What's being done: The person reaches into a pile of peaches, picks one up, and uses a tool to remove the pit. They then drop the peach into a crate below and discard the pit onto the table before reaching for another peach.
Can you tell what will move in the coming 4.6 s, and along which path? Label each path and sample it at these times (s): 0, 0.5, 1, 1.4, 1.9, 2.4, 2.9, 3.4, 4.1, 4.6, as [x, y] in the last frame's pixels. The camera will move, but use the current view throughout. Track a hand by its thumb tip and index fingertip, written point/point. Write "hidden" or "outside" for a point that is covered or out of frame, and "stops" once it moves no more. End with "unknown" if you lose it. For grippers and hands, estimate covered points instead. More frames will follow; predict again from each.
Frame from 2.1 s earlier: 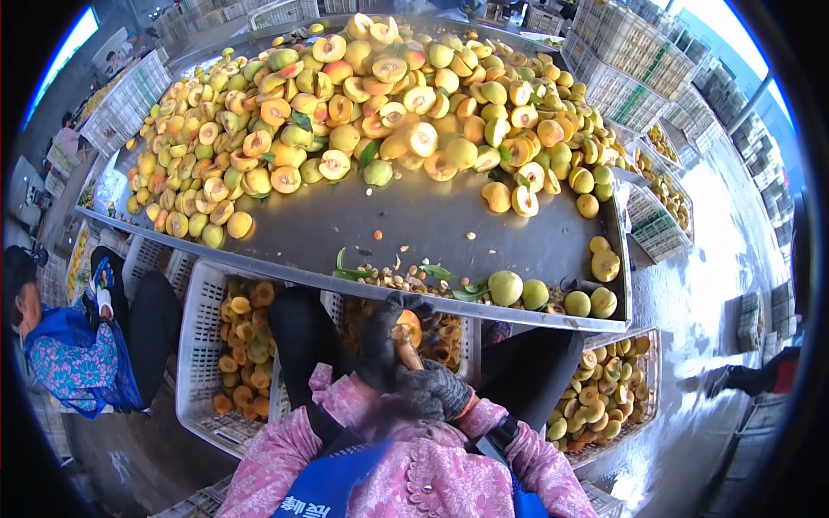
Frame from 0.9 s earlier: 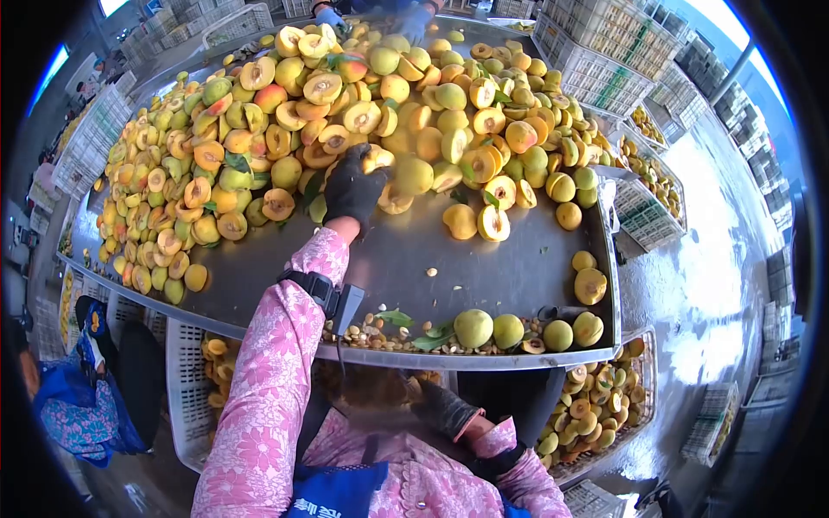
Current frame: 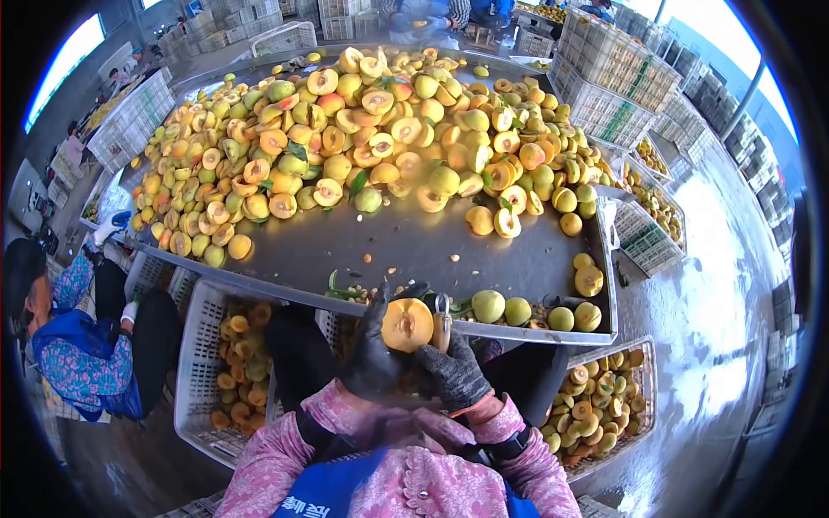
pitting tool with wooden handle: [442, 326] [419, 351] [415, 357] [413, 370] [405, 372] [409, 364] [397, 365] [401, 368] [384, 374] [399, 368]
yellow peach half: [407, 325] [400, 345] [401, 351] [398, 359] [394, 362] [395, 355] [376, 355] [382, 359] [370, 359] [380, 360]
left hand: [392, 302]/[419, 291] [413, 341]/[418, 319] [405, 347]/[407, 329] [407, 351]/[418, 341] [397, 359]/[406, 336] [388, 338]/[398, 334] [373, 337]/[383, 330] [380, 343]/[390, 339] [373, 351]/[380, 339] [376, 350]/[385, 343]
right hand: [423, 350]/[423, 328] [423, 385]/[425, 360] [420, 390]/[410, 360] [415, 394]/[411, 377] [413, 404]/[410, 405] [410, 401]/[403, 396] [400, 398]/[395, 393] [410, 398]/[405, 394] [382, 399]/[383, 383] [401, 396]/[388, 385]

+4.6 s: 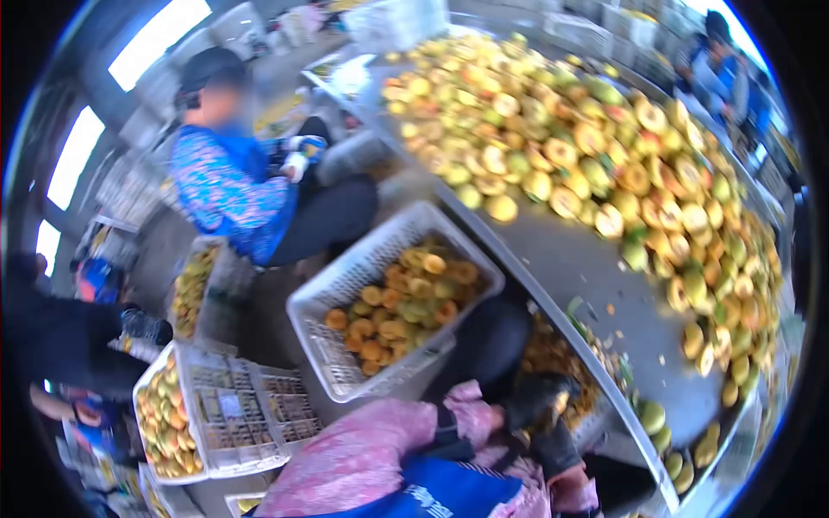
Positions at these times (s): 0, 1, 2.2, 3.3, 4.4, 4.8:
pitting tool with wooden handle: [554, 414] [542, 411] hidden [618, 416] [583, 414] [574, 413]
yellow peach half: [609, 221] [609, 221] hidden [610, 399] [590, 400] [593, 401]
left hand: [563, 393]/[571, 391] [563, 377]/[574, 379] [612, 227]/[614, 215] [620, 384]/[631, 377] [592, 403]/[605, 383] [593, 407]/[610, 382]
right hand: [534, 437]/[533, 421] [529, 435]/[531, 423] [551, 447]/[555, 433] [599, 435]/[624, 403] [569, 444]/[585, 412] [557, 434]/[566, 418]

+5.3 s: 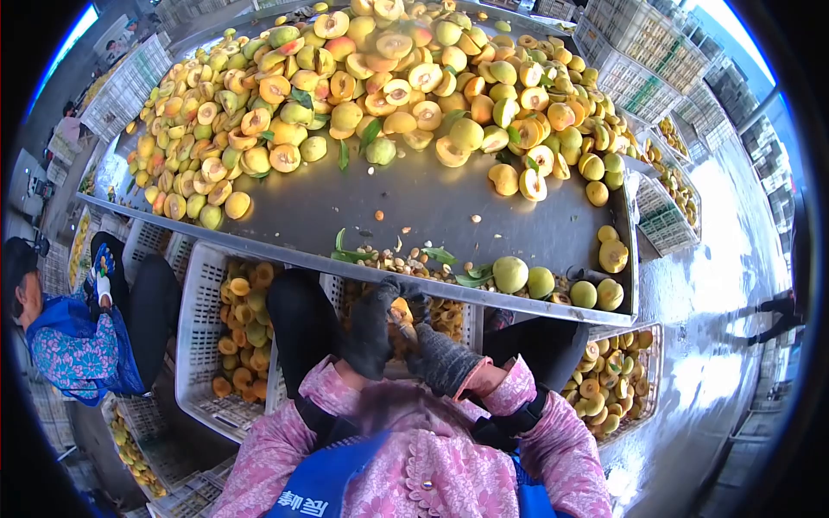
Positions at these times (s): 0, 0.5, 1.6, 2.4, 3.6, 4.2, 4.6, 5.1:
pitting tool with wooden handle: [405, 332] [400, 342] hidden [429, 326] [434, 343] [426, 347] [419, 342] [409, 347]
yellow peach half: [238, 205] [238, 205] [237, 204] [378, 288] [410, 318] [414, 324] [413, 325] [407, 325]
left hand: [399, 298]/[407, 288] [389, 297]/[408, 296] [226, 209]/[214, 204] [396, 298]/[392, 251] [420, 314]/[424, 289] [410, 317]/[419, 297] [397, 315]/[415, 304] [395, 298]/[412, 303]
right hand: [403, 360]/[405, 342] [392, 369]/[387, 357] [431, 379]/[423, 359] [426, 362]/[428, 335] [432, 377]/[432, 357] [426, 384]/[417, 333] [412, 376]/[408, 345] [407, 373]/[409, 357]

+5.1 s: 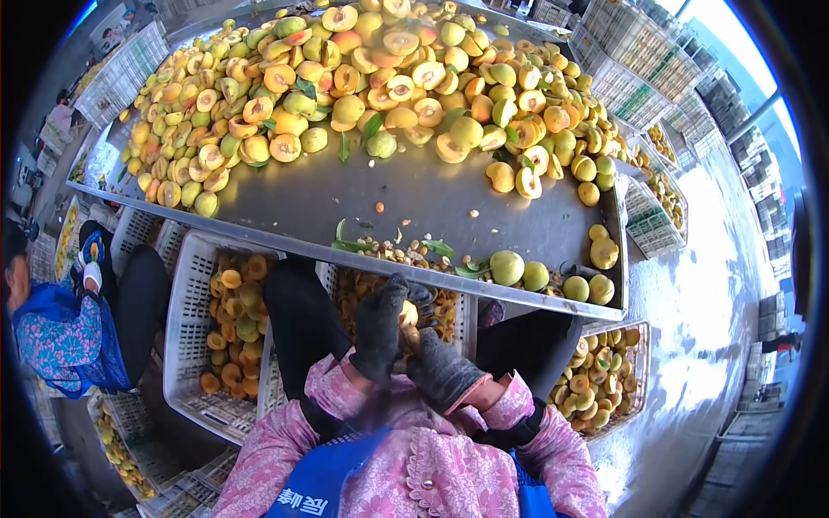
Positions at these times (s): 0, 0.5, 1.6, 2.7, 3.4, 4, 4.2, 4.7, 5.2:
pitting tool with wooden handle: [411, 337] [406, 341] [398, 340] [396, 336] [389, 336] [389, 336] [391, 338] [408, 333] [421, 337]
yellow peach half: [407, 316] [402, 316] [396, 319] [394, 317] [392, 318] [387, 313] [391, 317] [383, 306] hidden
left hand: [400, 286]/[416, 291] [391, 284]/[411, 295] [399, 312]/[404, 303] [395, 309]/[406, 303] [399, 319]/[404, 306] [380, 296]/[395, 292] [383, 296]/[401, 296] [394, 297]/[396, 286] [254, 245]/[247, 241]
right hand: [409, 363]/[411, 347] [394, 365]/[397, 348] [386, 370]/[383, 352] [389, 370]/[390, 358] [382, 379]/[387, 366] [383, 358]/[386, 349] [386, 370]/[385, 363] [402, 369]/[396, 361] [422, 357]/[419, 353]

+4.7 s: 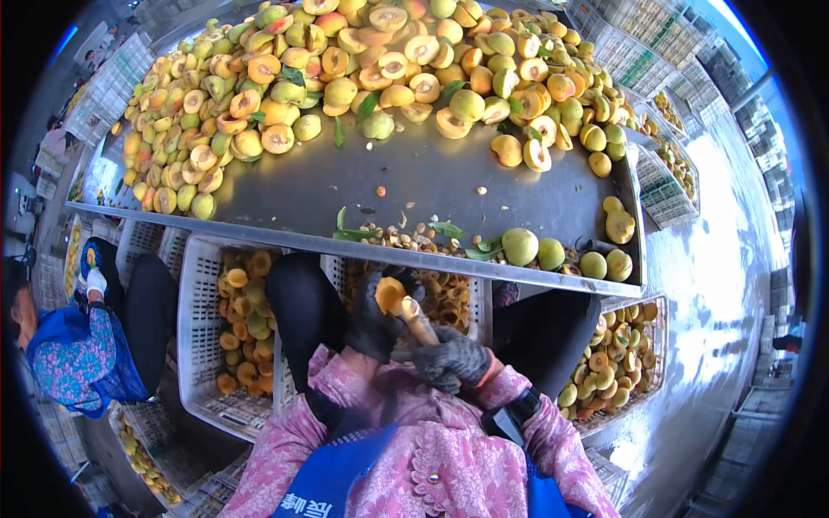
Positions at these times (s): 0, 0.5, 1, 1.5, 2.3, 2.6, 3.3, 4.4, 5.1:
pitting tool with wooden handle: [418, 324] [434, 325] [460, 317] [487, 280] [454, 284] [445, 292] [427, 303] [425, 323] [419, 326]
yellow peach half: [452, 123] [452, 123] [475, 102] [432, 200] [440, 274] [433, 277] [435, 285] [424, 302] [420, 302]
left hand: [402, 286]/[403, 274] [250, 244]/[243, 241] [492, 113]/[470, 83] [424, 174]/[460, 170] [460, 265]/[460, 239] [447, 270]/[444, 256] [438, 270]/[446, 251] [432, 289]/[441, 277] [414, 288]/[424, 282]
right hand: [414, 363]/[408, 354] [436, 346]/[432, 341] [456, 332]/[452, 323] [484, 309]/[474, 278] [444, 312]/[438, 277] [435, 321]/[430, 294] [424, 333]/[420, 325] [431, 365]/[424, 360] [422, 365]/[414, 361]

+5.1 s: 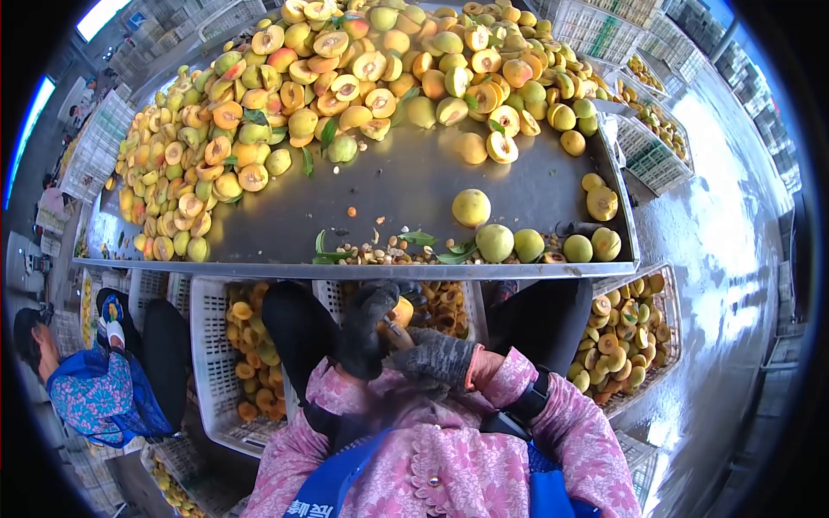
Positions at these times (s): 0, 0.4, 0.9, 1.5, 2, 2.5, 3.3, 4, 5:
pitting tool with wooden handle: [396, 335] [396, 332] hidden hidden [442, 323] [428, 349] [427, 332] [415, 326] [408, 334]
yellow peach half: [399, 312] [396, 310] [262, 319] hidden hidden hidden hidden hidden hidden
yellow peach half: [470, 207] [470, 207] [470, 207] [480, 203] [397, 279] [380, 319] [398, 318] [400, 318] [398, 330]
left hand: [385, 301]/[396, 293] [406, 308]/[397, 286] [256, 301]/[252, 282] [494, 212]/[484, 181] [423, 277]/[424, 247] [373, 299]/[395, 286] [417, 334]/[407, 288] [396, 304]/[406, 287] [404, 323]/[405, 304]
right hand: [403, 372]/[396, 369] [400, 356]/[398, 340] [427, 350]/[427, 342] [454, 348]/[459, 332] [452, 352]/[450, 333] [436, 378]/[428, 352] [427, 358]/[428, 348] [416, 358]/[410, 352] [415, 358]/[415, 336]

